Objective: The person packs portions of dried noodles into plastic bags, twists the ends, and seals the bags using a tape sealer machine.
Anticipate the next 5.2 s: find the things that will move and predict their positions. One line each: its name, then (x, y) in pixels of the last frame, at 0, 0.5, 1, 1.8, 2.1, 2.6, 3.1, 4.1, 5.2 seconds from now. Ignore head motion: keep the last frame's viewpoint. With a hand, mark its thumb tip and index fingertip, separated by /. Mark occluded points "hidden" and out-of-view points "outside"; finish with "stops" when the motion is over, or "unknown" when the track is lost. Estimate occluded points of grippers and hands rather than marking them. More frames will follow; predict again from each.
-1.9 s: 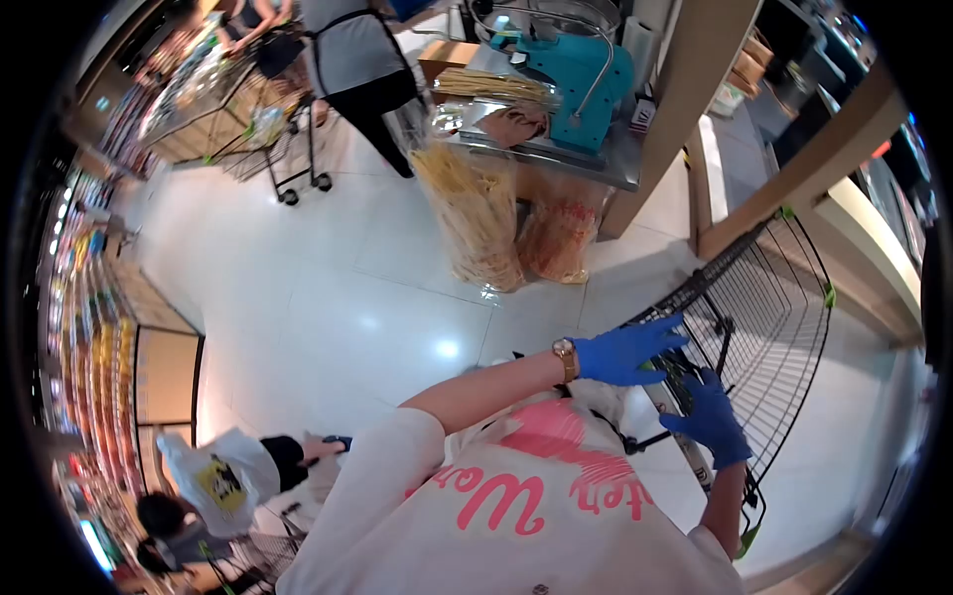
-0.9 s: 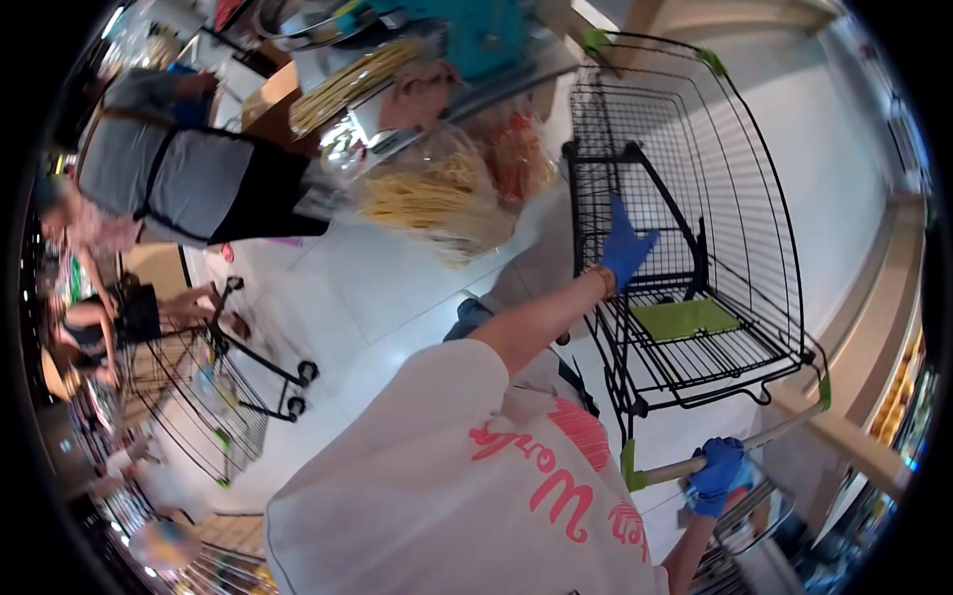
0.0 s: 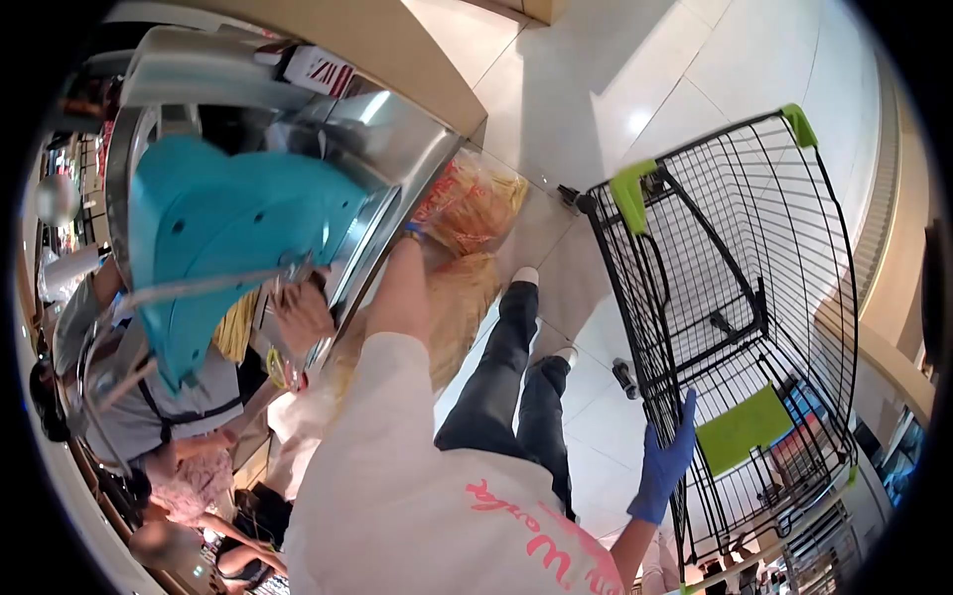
black wire shopping cart with green trim: (722, 312) (734, 310) (734, 303) (757, 329) stops
large noodle sack with red print: (466, 204) (466, 204) (466, 204) (525, 197) (561, 258) (807, 333) (907, 379) hidden (703, 205)
left hand: (423, 205)/(408, 197) (420, 190)/(415, 189) (376, 210)/(392, 207) (458, 231)/(432, 252) (226, 366)/(151, 383) unknown
right hand: (651, 429)/(691, 397) (687, 420)/(691, 399) (691, 412)/(695, 397) (620, 358)/(673, 308) (523, 264)/(590, 158) unknown

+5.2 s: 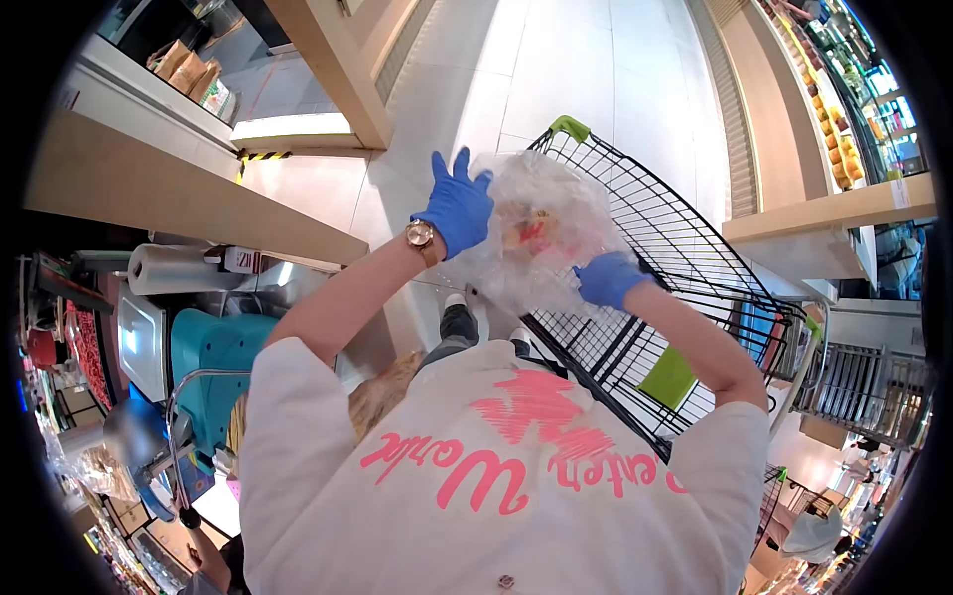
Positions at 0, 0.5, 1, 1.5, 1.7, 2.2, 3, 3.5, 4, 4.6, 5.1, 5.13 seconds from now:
black wire shopping cart with green trim: (655, 290) (655, 290) (655, 290) (655, 290) (655, 290) (618, 326) (572, 346) (547, 383) (553, 388) (509, 421) (430, 527) (430, 527)
large noodle sack with red print: (539, 235) (533, 231) (530, 208) (555, 159) stops
slim clear bag of dried noodles: (238, 424) (238, 424) (238, 424) (238, 424) (238, 424) (238, 424) (238, 449) (220, 495) (216, 497) (212, 514) (217, 590) (223, 594)
left hand: (476, 208)/(475, 211) (461, 199)/(462, 183) (495, 163)/(513, 143) (423, 410)/(414, 393) (442, 496)/(423, 490) (297, 555)/(275, 554) (257, 433)/(225, 410) (223, 485)/(209, 464) (208, 487)/(215, 472) (210, 505)/(215, 490) (242, 579)/(215, 547) (249, 580)/(221, 551)
right hand: (584, 283)/(577, 270) (549, 239)/(560, 233) (544, 207)/(543, 194) (625, 391)/(603, 361) (642, 430)/(630, 402) (628, 357)/(644, 329) (569, 426)/(579, 434) (539, 442)/(554, 443) (585, 475)/(593, 471) (550, 506)/(555, 510) (327, 587)/(324, 561) (316, 591)/(313, 565)

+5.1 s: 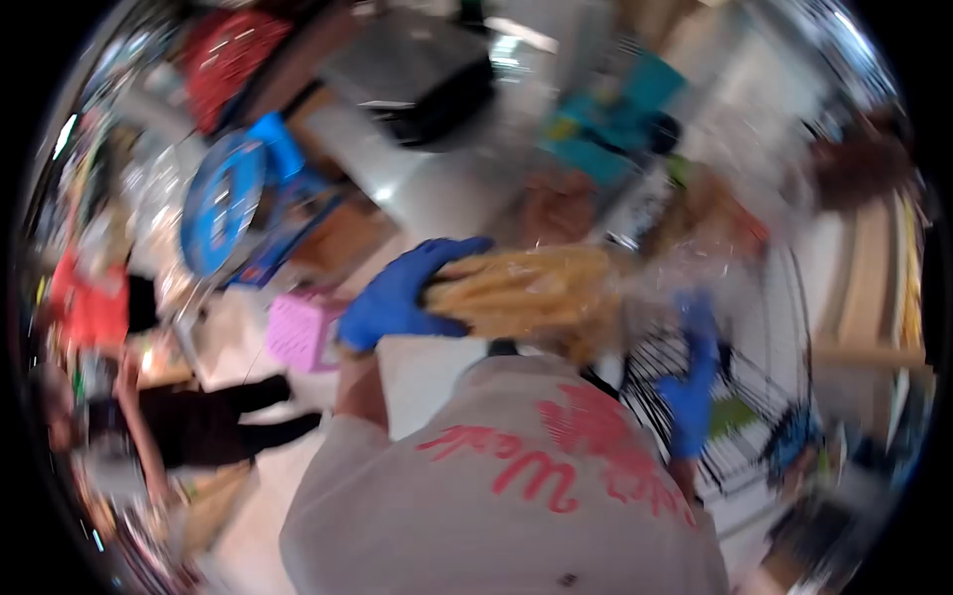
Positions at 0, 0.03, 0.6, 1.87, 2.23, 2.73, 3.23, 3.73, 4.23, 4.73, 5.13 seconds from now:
slim clear bag of dried noodles: (521, 290) (531, 303) (815, 325) (698, 260) stops
slim clear bag of dried noodles: hidden hidden hidden (634, 344) (645, 392) (632, 348) (579, 339) (588, 322) (575, 319) (560, 314) (564, 311)
clear bag of white powder: hidden hidden hidden (95, 365) (95, 365) (95, 365) (95, 365) (202, 192) (208, 170) (248, 63) (373, 37)
left hand: (462, 336)/(477, 246) (483, 342)/(503, 252) (639, 301)/(661, 247) (685, 297)/(681, 265) (673, 333)/(664, 277) (640, 321)/(622, 272) (492, 284)/(483, 250) (219, 215)/(191, 214) (179, 149)/(176, 147) (183, 28)/(184, 19) outside
right hand: (655, 371)/(691, 319) (650, 369)/(687, 316) (877, 344)/(887, 331) (657, 286)/(653, 274) (649, 336)/(647, 305) (645, 301)/(639, 288) (591, 296)/(589, 276) (614, 281)/(618, 274) (603, 277)/(606, 272) (591, 280)/(594, 274) (591, 277)/(596, 277)

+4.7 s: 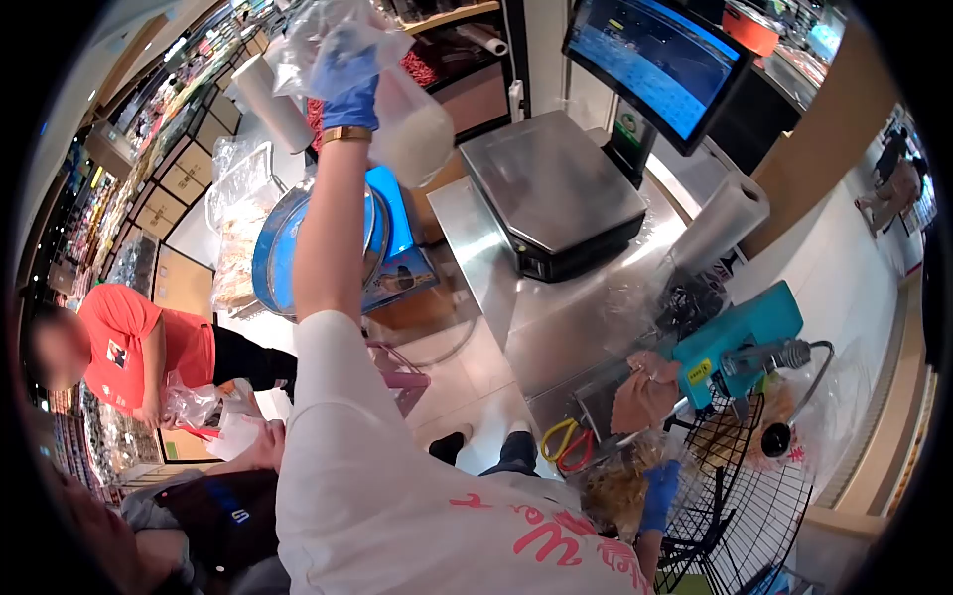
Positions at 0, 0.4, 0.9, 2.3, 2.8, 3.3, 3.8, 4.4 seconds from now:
slim clear bag of dried noodles: (622, 488) (629, 489) (674, 492) (725, 538) (723, 503) (747, 511) (748, 496) (739, 497)
clear bag of white powder: (410, 131) (551, 158) (587, 182) stops
metal sealer lever with black knob: (776, 439) (776, 439) (776, 439) (776, 439) (776, 439) (776, 439) (776, 439) (724, 473)
left hand: (347, 48)/(351, 35) (534, 82)/(532, 70) (649, 316)/(619, 276) (741, 429)/(734, 430) (748, 400)/(737, 392) (739, 392)/(740, 383) (718, 380)/(722, 375) (716, 385)/(718, 380)
right hand: (658, 468)/(662, 462) (660, 468)/(663, 467) (733, 462)/(728, 458) (706, 458)/(715, 438) (715, 419)/(723, 399) (706, 421)/(735, 400) (698, 429)/(718, 406) (729, 463)/(723, 466)

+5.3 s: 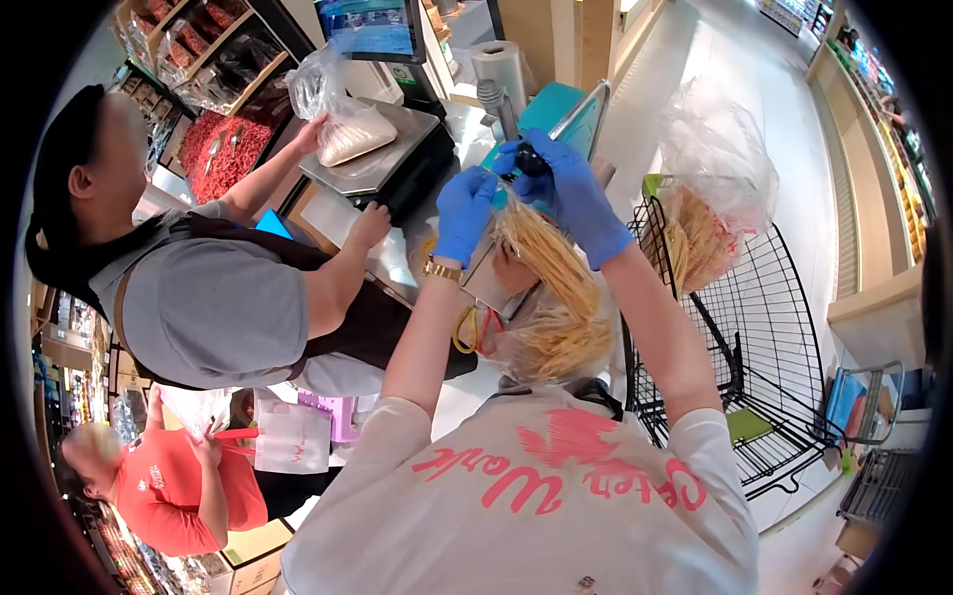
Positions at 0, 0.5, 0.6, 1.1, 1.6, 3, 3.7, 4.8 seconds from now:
slim clear bag of dried noodles: (551, 265) (589, 286) (593, 272) (813, 236) (693, 311) (660, 317) stops
slim clear bag of dried noodles: hidden hidden hidden hidden hidden (567, 349) (592, 378) (618, 363)
left hand: (496, 181)/(491, 177) (601, 190)/(605, 185) (623, 204)/(624, 180) (634, 235)/(636, 204) (579, 292)/(581, 265) (577, 356)/(569, 320) (591, 322)/(585, 325) (630, 312)/(622, 316)
right hand: (541, 137)/(522, 155) (597, 225)/(604, 199) (618, 217)/(621, 196) (923, 232)/(906, 199) (736, 258)/(725, 259) (560, 351)/(557, 321) (586, 395)/(604, 326) (598, 385)/(609, 329)

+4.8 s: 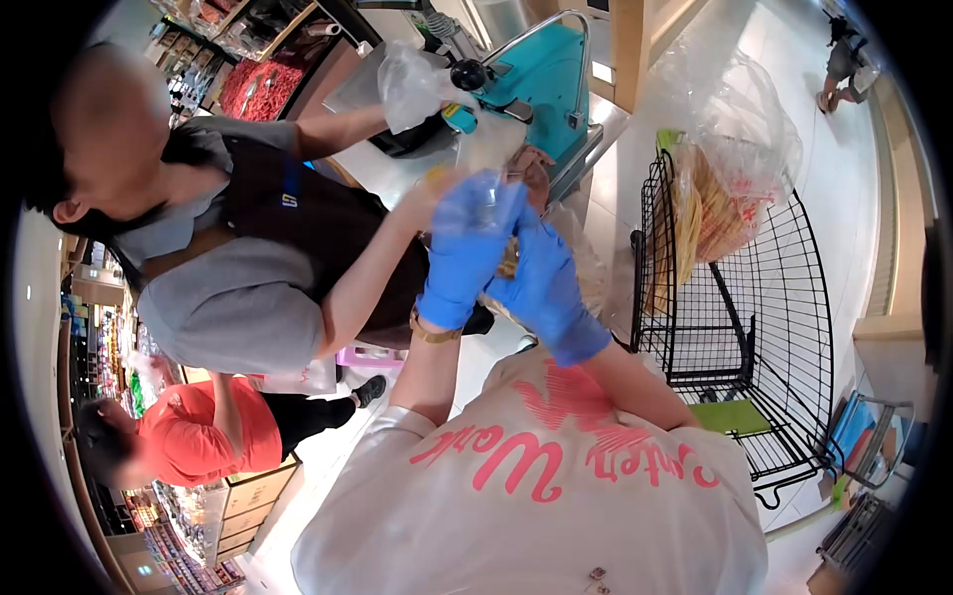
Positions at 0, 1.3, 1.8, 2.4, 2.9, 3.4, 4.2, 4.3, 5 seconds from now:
slim clear bag of dried noodles: (503, 253) (570, 315) (549, 210) (536, 157) (533, 154) (515, 156) (513, 167) (513, 175) (572, 161)
metal sealer lever with black knob: (468, 74) (468, 74) (468, 74) (468, 74) (468, 74) (468, 74) (453, 224) (439, 174) (445, 53)
left hand: (514, 195)/(509, 201) (596, 283)/(607, 261) (613, 167)/(619, 128) (477, 95)/(468, 91) (464, 104)/(458, 97) (445, 96)/(456, 88) (443, 99)/(453, 96) (444, 97)/(451, 100) (572, 124)/(576, 115)
right hand: (478, 273)/(500, 217) (568, 272)/(559, 240) (587, 145)/(586, 117) (489, 128)/(506, 123) (498, 149)/(507, 114) (508, 144)/(508, 125) (435, 219)/(442, 222) (425, 166)/(430, 170) (557, 144)/(582, 120)

